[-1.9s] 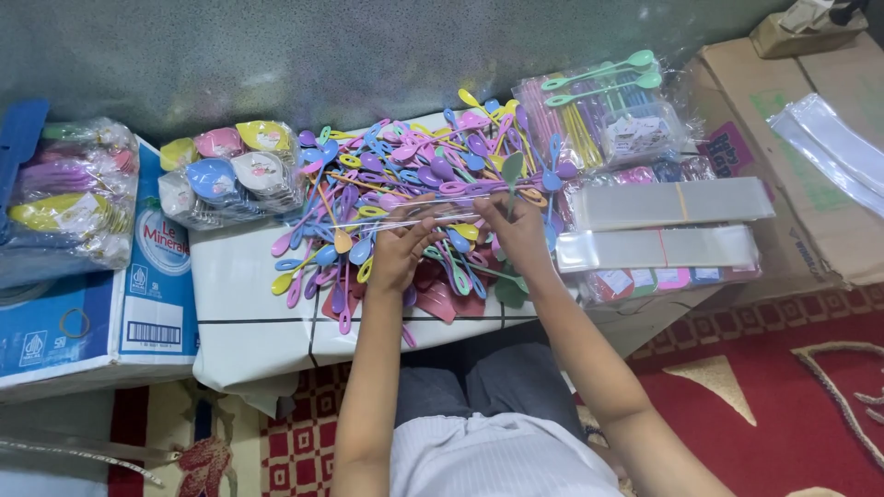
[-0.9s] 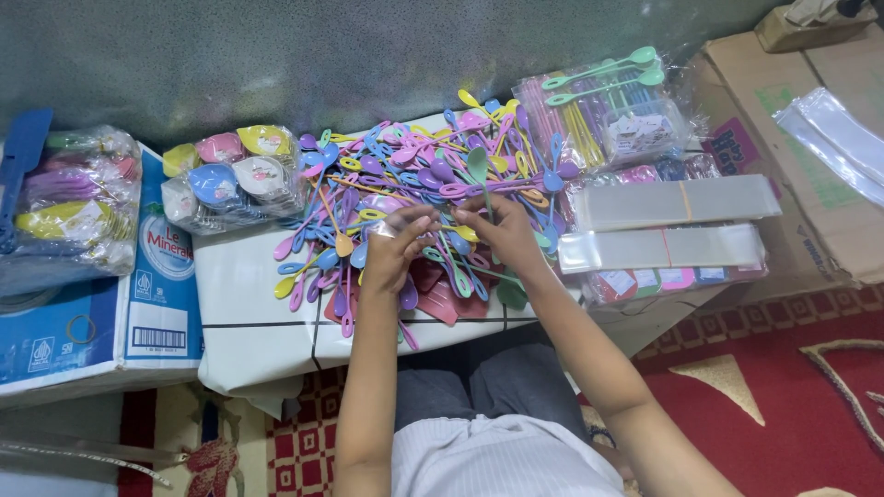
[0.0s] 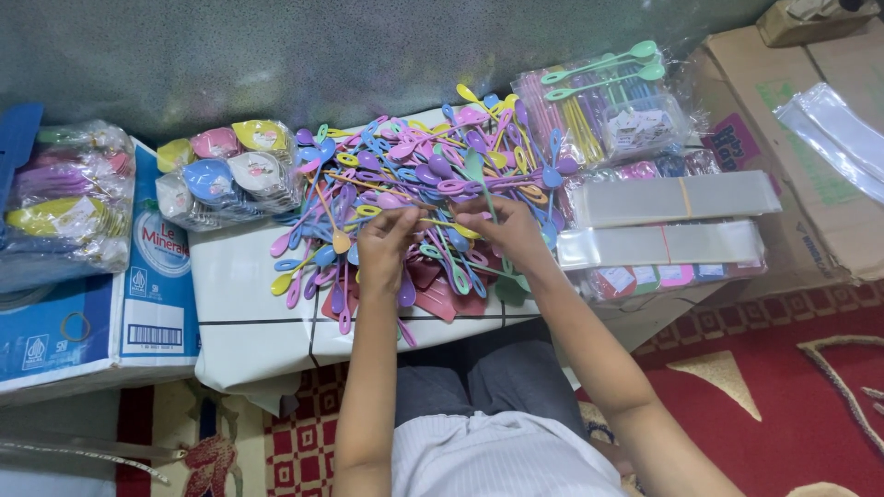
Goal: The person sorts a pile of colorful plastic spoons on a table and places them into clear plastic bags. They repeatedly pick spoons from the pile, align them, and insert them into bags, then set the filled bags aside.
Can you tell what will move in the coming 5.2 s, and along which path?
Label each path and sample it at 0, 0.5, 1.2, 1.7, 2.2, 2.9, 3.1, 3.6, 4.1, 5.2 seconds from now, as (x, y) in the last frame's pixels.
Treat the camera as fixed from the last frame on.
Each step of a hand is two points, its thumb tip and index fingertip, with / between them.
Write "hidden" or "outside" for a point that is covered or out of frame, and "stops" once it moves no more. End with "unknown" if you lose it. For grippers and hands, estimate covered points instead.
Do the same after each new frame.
mint green long plastic spoon: (492, 213) (478, 208) (482, 215) (483, 215) (483, 213) (482, 218) (483, 219) (477, 225) (457, 222) (447, 194)
clear narrow plastic bag: (407, 221) (404, 224) (369, 220) (368, 221) (365, 224) stops
left hand: (416, 212)/(412, 210) (423, 210)/(425, 211) (381, 202)/(390, 209) (380, 203)/(390, 208) (379, 202)/(385, 207) (386, 205)/(383, 207) (387, 206)/(384, 205) (403, 209)/(401, 204) (400, 209)/(396, 207) (381, 209)/(376, 208)
right hand: (456, 221)/(458, 210) (449, 212)/(452, 213) (468, 212)/(464, 217) (470, 213)/(464, 217) (468, 212)/(464, 215) (466, 216)/(463, 225) (466, 220)/(463, 231) (462, 224)/(459, 229) (456, 237)/(455, 210) (521, 188)/(525, 184)

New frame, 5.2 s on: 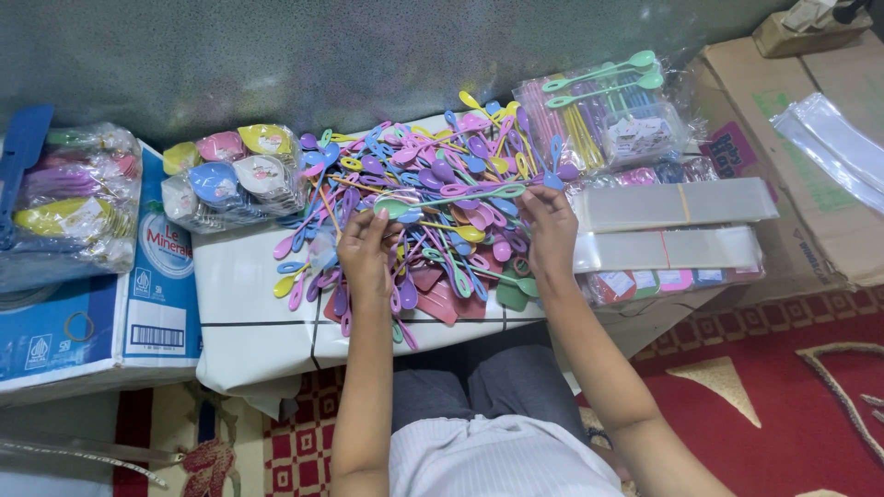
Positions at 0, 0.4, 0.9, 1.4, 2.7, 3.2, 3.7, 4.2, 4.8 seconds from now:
mint green long plastic spoon: (450, 200) (459, 199) (442, 211) (440, 221) (407, 230) (389, 235) (378, 239) (378, 241) (391, 228)
clear narrow plastic bag: (362, 229) (371, 227) (432, 212) (429, 221) (411, 230) (399, 234) (391, 236) (390, 237) (400, 228)
left hand: (384, 214)/(380, 213) (399, 216)/(395, 213) (426, 217)/(418, 222) (455, 228)/(435, 213) (376, 219)/(370, 217) (381, 215)/(375, 215) (380, 219)/(374, 220) (384, 219)/(377, 219) (418, 228)/(401, 213)
right hand: (523, 195)/(527, 191) (520, 195)/(534, 184) (486, 213)/(520, 197) (473, 218)/(517, 204) (507, 210)/(492, 217) (503, 209)/(476, 212) (497, 207)/(464, 219) (468, 224)/(462, 226) (473, 223)/(512, 187)

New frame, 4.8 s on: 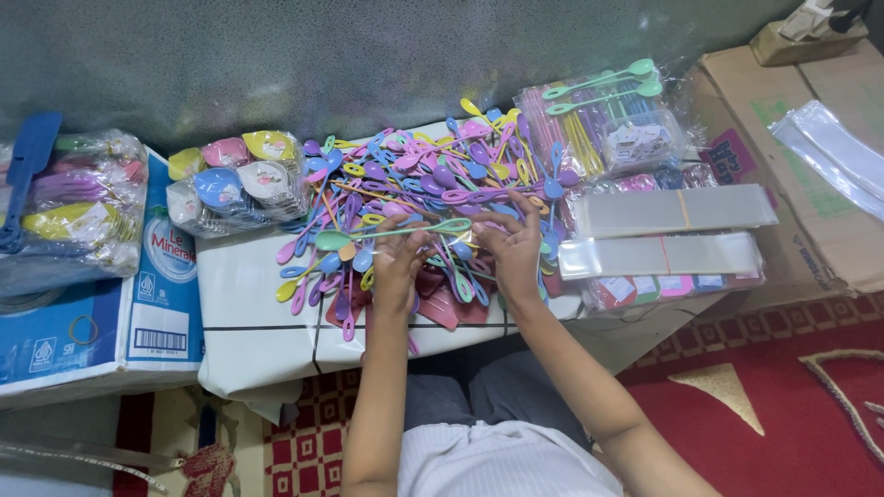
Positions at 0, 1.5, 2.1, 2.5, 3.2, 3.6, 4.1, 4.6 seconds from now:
mint green long plastic spoon: (394, 232) (587, 106) (626, 87) (611, 100) stops
clear narrow plastic bag: (402, 232) (584, 109) (622, 89) (610, 102) stops
mint green long plastic spoon: hidden (446, 254) (446, 254) (446, 254) (446, 254) (442, 258) (422, 236) (424, 214)
left hand: (420, 232)/(403, 217) (437, 258)/(437, 243) (422, 248)/(424, 238) (428, 244)/(430, 237) (444, 273)/(456, 257) (461, 292)/(464, 287) (396, 241)/(395, 234) (363, 246)/(361, 247)
right hand: (475, 227)/(512, 191) (572, 119)/(570, 115) (600, 90)/(605, 82) (597, 110)/(605, 119) (464, 308)/(465, 278) (501, 299)/(494, 274) (491, 277)/(490, 273) (445, 265)/(444, 264)

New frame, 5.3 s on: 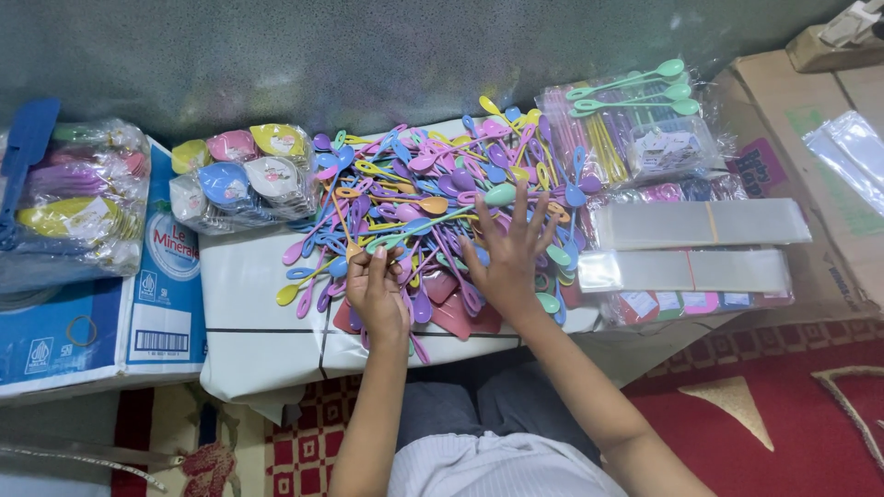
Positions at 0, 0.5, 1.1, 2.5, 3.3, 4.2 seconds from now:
mint green long plastic spoon: (441, 220) (455, 216) (444, 224) (468, 221) (467, 217) (460, 223)
left hand: (380, 250)/(378, 254) (398, 238)/(395, 240) (416, 235)/(413, 216) (392, 230)/(389, 223) (400, 234)/(409, 225) (391, 239)/(407, 232)
right hand: (459, 237)/(475, 197) (489, 215)/(520, 179) (493, 223)/(507, 206) (505, 216)/(526, 194) (555, 198)/(536, 189) (487, 221)/(486, 194)

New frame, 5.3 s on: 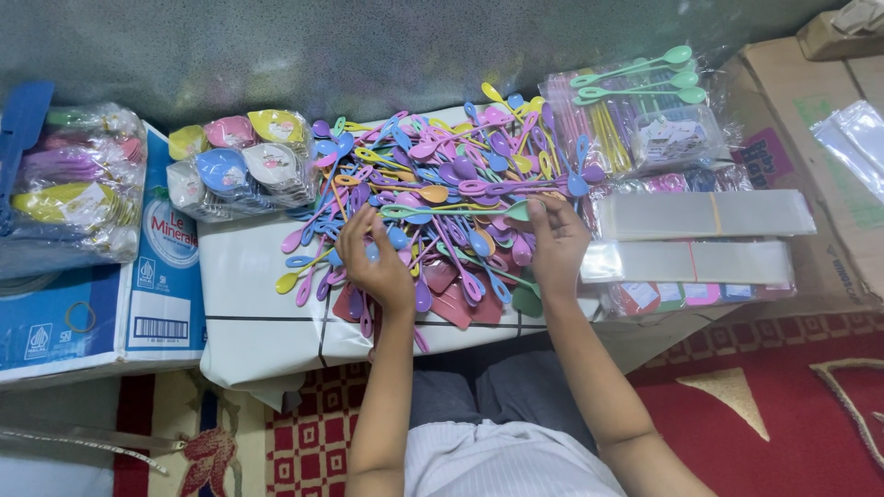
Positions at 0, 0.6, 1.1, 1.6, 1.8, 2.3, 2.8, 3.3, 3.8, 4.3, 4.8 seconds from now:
mint green long plastic spoon: (457, 211) (483, 217) (477, 210) (462, 214) (456, 218) (449, 206) (453, 205) (455, 234) (481, 239) (472, 223) (448, 210)
left hand: (379, 217)/(374, 209) (443, 227)/(436, 220) (413, 230)/(406, 208) (392, 220)/(387, 207) (411, 229)/(392, 214) (403, 219)/(379, 222) (401, 226)/(379, 232) (390, 250)/(414, 240) (431, 249)/(440, 242) (432, 230)/(412, 220) (399, 221)/(382, 228)
right hand: (527, 202)/(525, 196) (552, 192)/(545, 188) (550, 188)/(546, 183) (528, 200)/(530, 191) (524, 201)/(526, 191) (521, 213)/(519, 191) (518, 236)/(522, 209) (521, 236)/(528, 213) (529, 232)/(551, 218) (521, 227)/(549, 198) (503, 250)/(515, 217)

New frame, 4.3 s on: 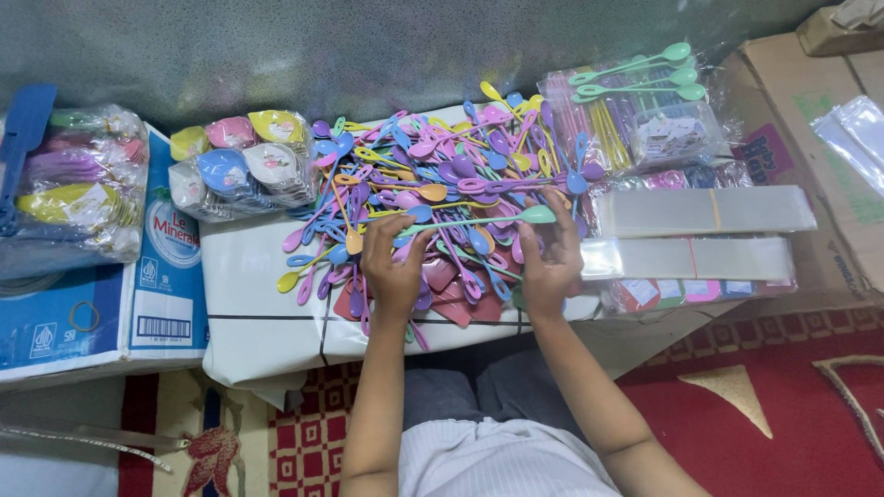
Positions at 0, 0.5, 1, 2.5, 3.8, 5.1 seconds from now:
mint green long plastic spoon: (474, 222) (450, 209) (460, 243) (448, 226) (538, 232) (448, 240)
clear narrow plastic bag: hidden hidden (690, 259) (690, 259) (684, 253) (441, 168)
left hand: (434, 229)/(414, 220) (401, 221)/(384, 228) (432, 247)/(408, 230) (427, 208)/(454, 210) (566, 240)/(582, 232) (404, 182)/(401, 181)
right hand: (523, 227)/(550, 197) (504, 249)/(517, 216) (505, 248)/(509, 234) (606, 281)/(601, 252) (653, 258)/(674, 239) (458, 254)/(446, 243)

